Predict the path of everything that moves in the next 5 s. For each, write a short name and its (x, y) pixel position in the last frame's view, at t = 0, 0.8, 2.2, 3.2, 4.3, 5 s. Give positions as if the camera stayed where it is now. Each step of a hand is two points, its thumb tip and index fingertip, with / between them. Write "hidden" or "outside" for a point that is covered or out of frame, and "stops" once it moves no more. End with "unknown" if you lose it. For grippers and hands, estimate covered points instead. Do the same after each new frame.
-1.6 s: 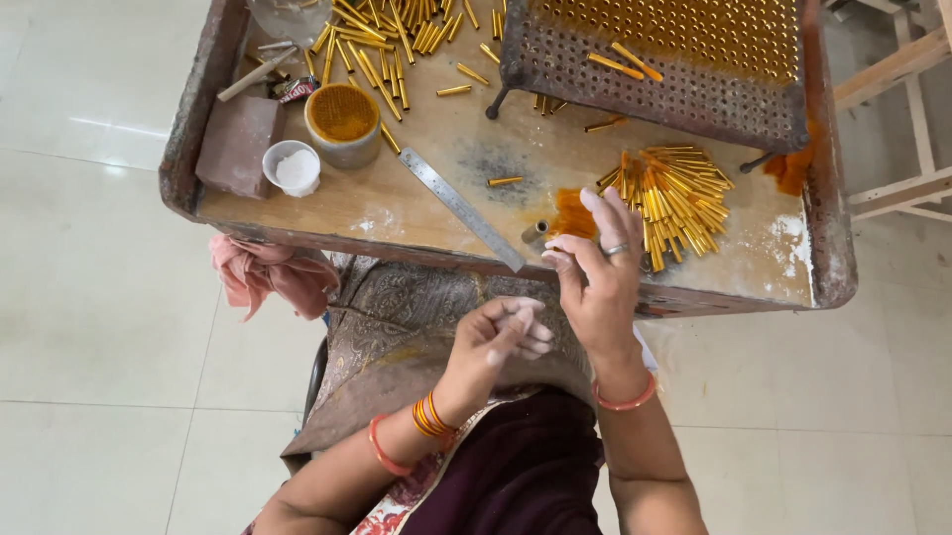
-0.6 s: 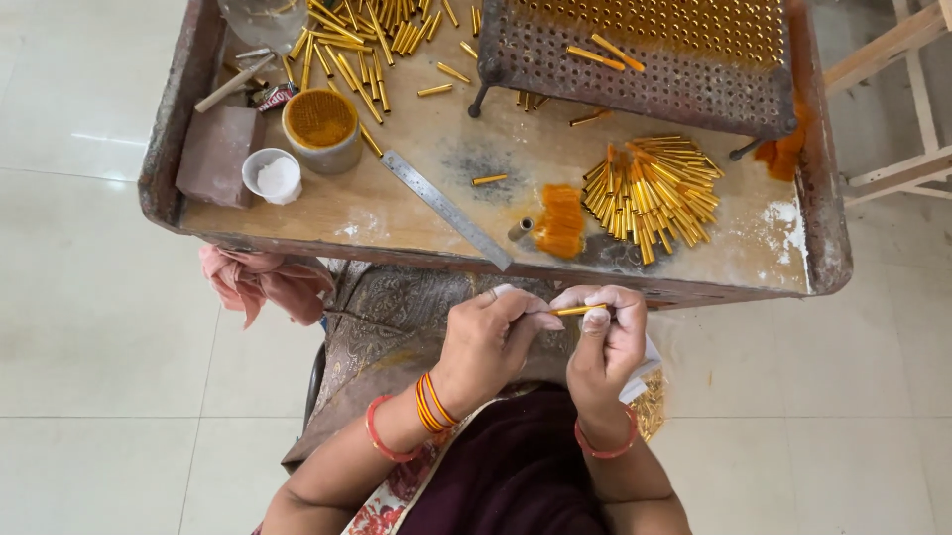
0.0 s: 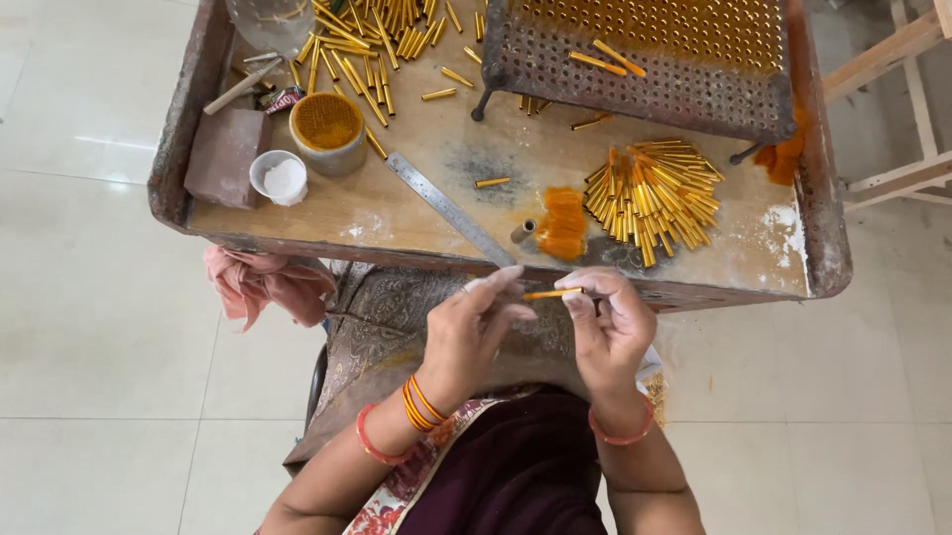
gold metal tube: (552, 293) (558, 256) hidden (515, 320) (531, 305) (553, 270)
left hand: (524, 314)/(522, 275) (455, 255)/(445, 246) (469, 306)/(480, 292) (506, 330)/(503, 290) (496, 329)/(478, 263) (514, 317)/(510, 280)
right hand: (569, 292)/(575, 285) (543, 252)/(554, 242) (523, 230)/(538, 213) (528, 328)/(534, 299) (548, 299)/(551, 290) (578, 262)/(577, 255)

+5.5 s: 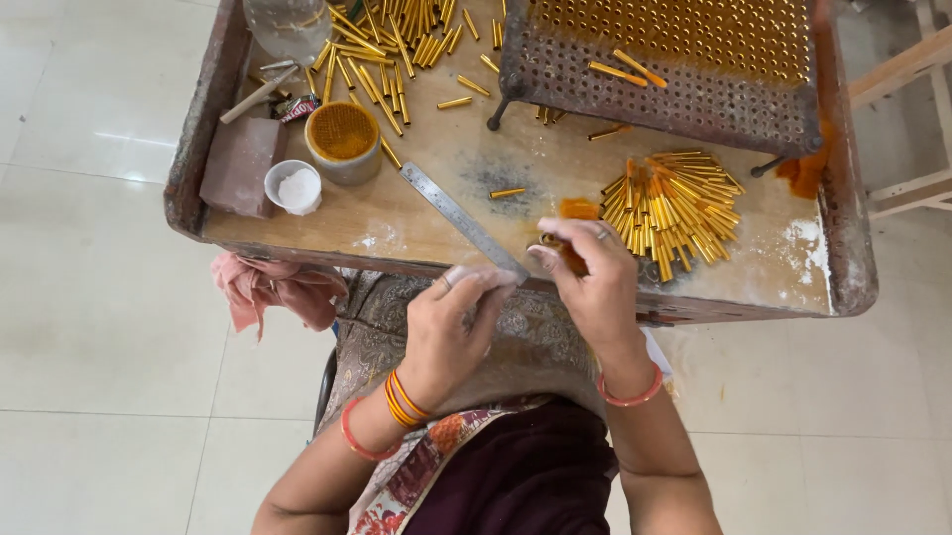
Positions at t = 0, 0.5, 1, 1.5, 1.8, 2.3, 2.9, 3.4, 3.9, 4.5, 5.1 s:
gold metal tube: (547, 239) (546, 219) (544, 236) (538, 229) (538, 234) (563, 279) (572, 321) (544, 323) (535, 329) (524, 318) (525, 293)
gold metal tube: (507, 193) (489, 203) (471, 213) (483, 206) stops
left hand: (509, 291)/(510, 278) (491, 197)/(517, 152) (488, 215)/(486, 204) (495, 266)/(497, 258) (512, 327)/(538, 338) (530, 299)/(564, 320) (558, 351)/(543, 314) (537, 338)/(539, 314) (522, 327)/(522, 311) (490, 298)/(503, 278) (490, 296)/(474, 253)
right hand: (534, 249)/(547, 224) (533, 234)/(555, 218) (530, 245)/(548, 227) (523, 245)/(542, 227) (518, 249)/(540, 231) (570, 273)/(577, 263) (595, 319)/(593, 309) (573, 338)/(582, 332) (539, 345)/(545, 323) (530, 334)/(526, 310) (532, 306)/(531, 284)

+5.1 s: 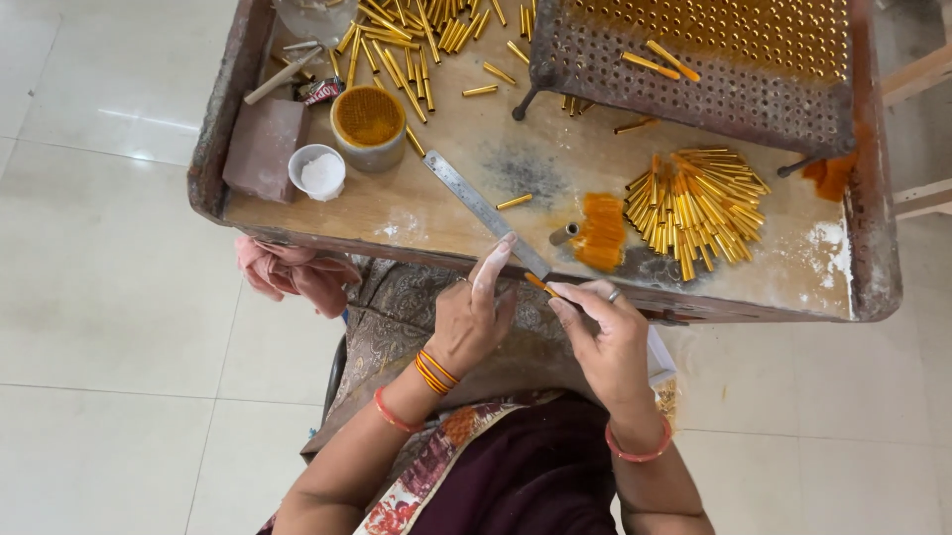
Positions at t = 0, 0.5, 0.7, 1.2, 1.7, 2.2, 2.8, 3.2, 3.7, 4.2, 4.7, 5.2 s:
gold metal tube: (547, 290) (545, 282) (544, 282) (547, 283) (560, 317) hidden hidden hidden hidden hidden hidden hidden
small dark metal cylinder: (564, 233) (564, 233) (564, 233) (564, 233) (564, 233) (564, 233) (576, 185) (589, 183) stops
pile of orange bristles: (599, 230) (599, 230) (599, 230) (599, 230) (599, 230) (599, 230) (606, 230) (622, 223) (617, 221) (615, 224) (623, 217) (631, 222)
left hand: (510, 291)/(499, 247) (511, 289)/(497, 243) (512, 290)/(498, 246) (514, 295)/(502, 252) (531, 311)/(535, 276) (539, 253)/(540, 240) (555, 196)/(573, 149) (566, 247)/(599, 190) (550, 242)/(589, 176) (579, 248)/(613, 189) (333, 353)/(324, 313) (591, 247)/(614, 193)
right hand: (554, 304)/(555, 281) (553, 302)/(553, 276) (550, 301)/(551, 277) (550, 301)/(552, 280) (574, 332)/(562, 319) (662, 263)/(667, 245) (583, 274)/(602, 190) (642, 212)/(641, 172) (636, 234)/(661, 171) (599, 254)/(602, 204) (600, 248)/(620, 180) (703, 237)/(676, 183)

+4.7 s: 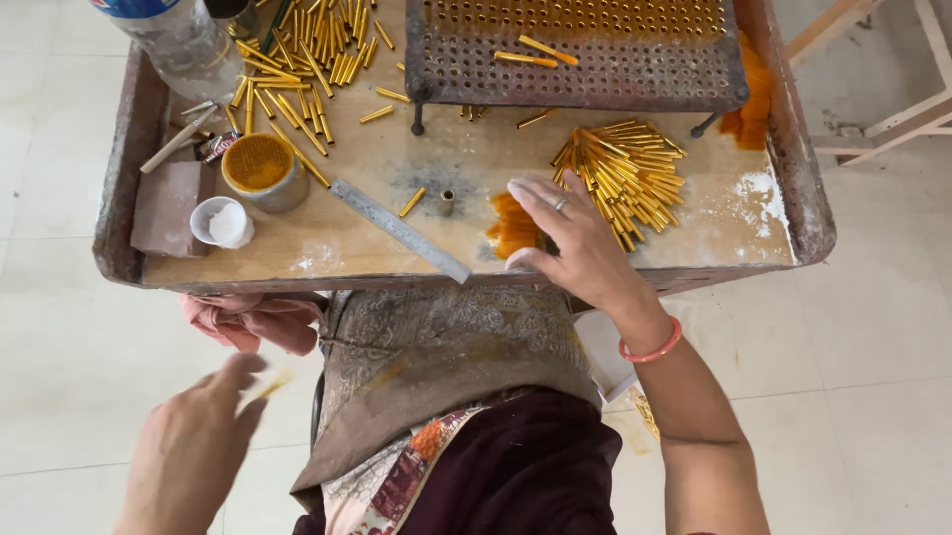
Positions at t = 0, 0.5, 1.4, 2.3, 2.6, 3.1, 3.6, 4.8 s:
left hand: (267, 402)/(253, 365) (464, 264)/(493, 206) (464, 226)/(469, 156) (455, 246)/(472, 180) (462, 228)/(478, 168) (441, 276)/(465, 196) (457, 250)/(462, 186) (417, 209)/(411, 174)
right hand: (515, 256)/(517, 188) (602, 230)/(577, 180) (561, 204)/(547, 152) (560, 226)/(549, 182) (578, 212)/(548, 169) (581, 234)/(566, 191) (583, 229)/(568, 178) (518, 270)/(530, 246)

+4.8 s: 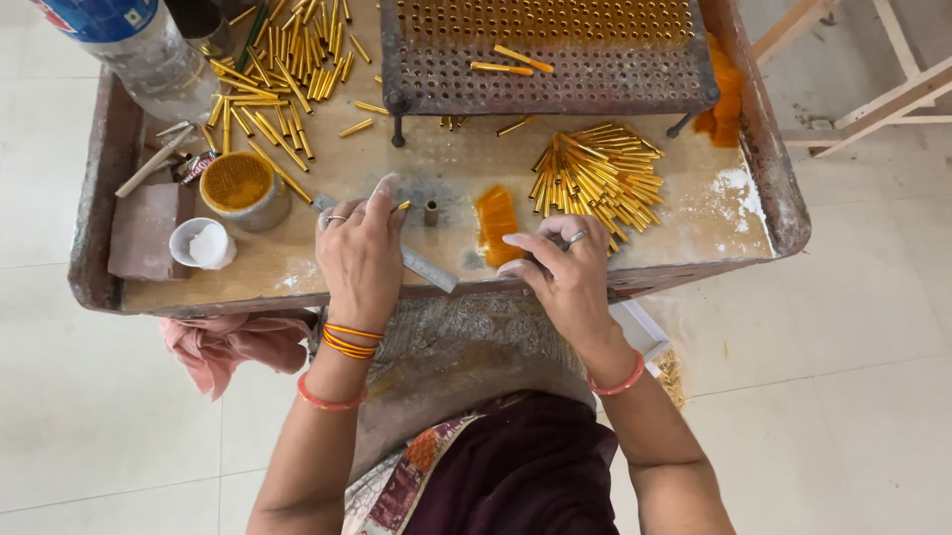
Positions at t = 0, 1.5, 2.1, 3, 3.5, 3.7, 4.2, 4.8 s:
gold metal tube: (400, 207) hidden hidden (508, 306) (512, 339) (495, 340) (428, 282) (465, 322)
small tuft of orange bristles: hidden hidden hidden hidden hidden hidden (488, 290) (478, 336)
left hand: (398, 211)/(391, 176) (374, 194)/(370, 177) (440, 280)/(431, 263) (510, 316)/(506, 270) (502, 356)/(518, 347) (499, 362)/(504, 350) (457, 328)/(446, 274) (467, 314)/(479, 318)
right hand: (503, 267)/(513, 242) (641, 214)/(652, 213) (516, 229)/(509, 214) (505, 232)/(507, 218) (504, 232)/(507, 220) (506, 230)/(509, 219) (505, 305)/(504, 295) (473, 346)/(474, 313)

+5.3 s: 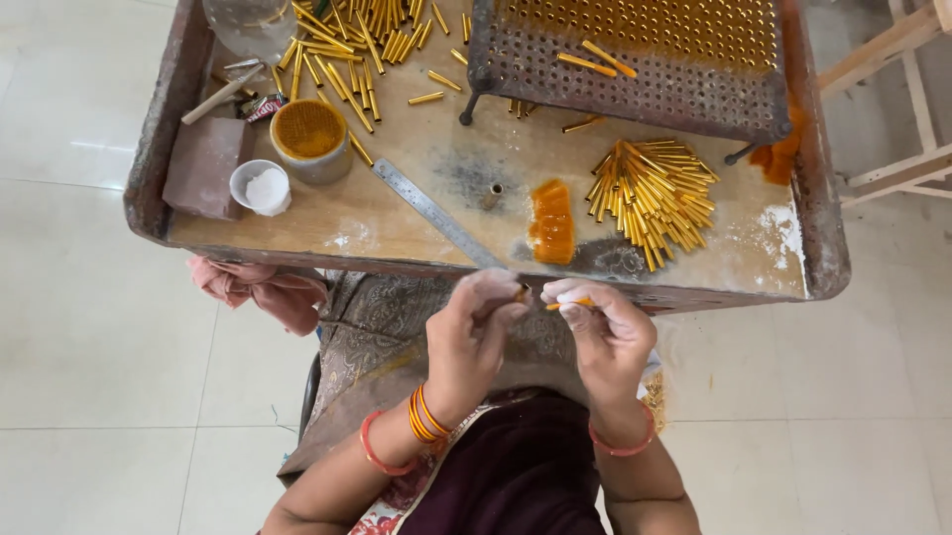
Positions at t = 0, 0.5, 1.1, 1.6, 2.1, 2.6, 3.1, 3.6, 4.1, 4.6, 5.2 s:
gold metal tube: (519, 293) (529, 301) (521, 293) (532, 254) (568, 295) (529, 303) (536, 325) (536, 340) (530, 342) (541, 317) (531, 242)
small tuft of orange bristles: (568, 303) (561, 301) (528, 293) (524, 292) (521, 291) (517, 290) (540, 309) (541, 317) (520, 322) hidden hidden
left hand: (515, 303)/(517, 283) (515, 305)/(519, 294) (515, 302)/(507, 290) (480, 296)/(484, 279) (545, 312)/(533, 306) (531, 308)/(541, 306) (538, 330)/(544, 321) (539, 338)/(548, 313) (529, 337)/(532, 332) (524, 328)/(527, 309) (430, 254)/(429, 239)
right hand: (566, 304)/(566, 295) (561, 299)/(560, 293) (533, 300)/(542, 270) (531, 255)/(538, 242) (583, 290)/(580, 283) (534, 331)/(549, 321) (551, 314)/(550, 310) (554, 310)/(553, 304) (559, 265)/(561, 265) (551, 318)/(555, 309) (538, 243)/(541, 231)

